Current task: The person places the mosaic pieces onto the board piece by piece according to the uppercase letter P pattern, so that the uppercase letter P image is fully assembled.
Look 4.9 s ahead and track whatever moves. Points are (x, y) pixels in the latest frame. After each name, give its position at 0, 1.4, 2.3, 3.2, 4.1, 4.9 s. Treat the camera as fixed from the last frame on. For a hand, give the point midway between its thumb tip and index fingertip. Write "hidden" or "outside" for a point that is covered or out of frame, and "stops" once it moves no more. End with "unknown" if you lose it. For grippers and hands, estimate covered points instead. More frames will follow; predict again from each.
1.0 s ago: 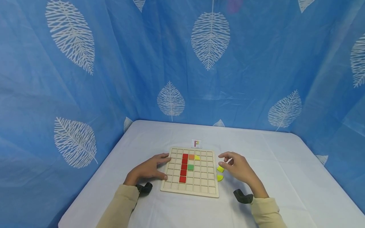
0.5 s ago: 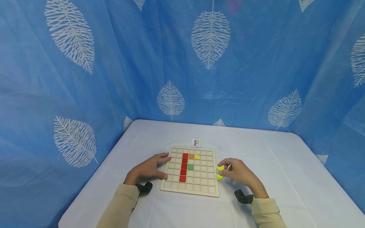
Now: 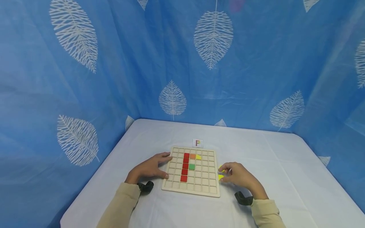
yellow quarter-circle mosaic piece: (221, 177) (221, 177) (223, 173) (219, 162) (205, 154) (200, 162)
right hand: (221, 178) (221, 181) (223, 176) (219, 164) (205, 156) (199, 164)

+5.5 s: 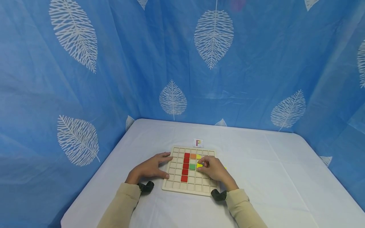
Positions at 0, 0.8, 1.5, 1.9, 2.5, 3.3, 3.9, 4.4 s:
right hand: (199, 167) (198, 169) (199, 169) (199, 169) (201, 160) (224, 152) (226, 158) (225, 162)

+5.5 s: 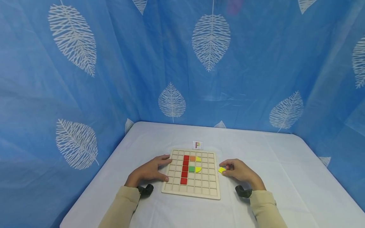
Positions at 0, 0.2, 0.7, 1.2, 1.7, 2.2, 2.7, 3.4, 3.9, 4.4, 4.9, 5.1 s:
yellow square mosaic piece: (222, 170) (222, 169) (223, 170) (223, 170) (223, 169) (222, 167) (219, 163) (212, 160) (207, 156) (202, 155) (199, 159) (198, 160)
right hand: (223, 171) (223, 171) (224, 172) (224, 171) (223, 171) (223, 170) (220, 165) (212, 161) (207, 157) (203, 156) (200, 160) (199, 162)

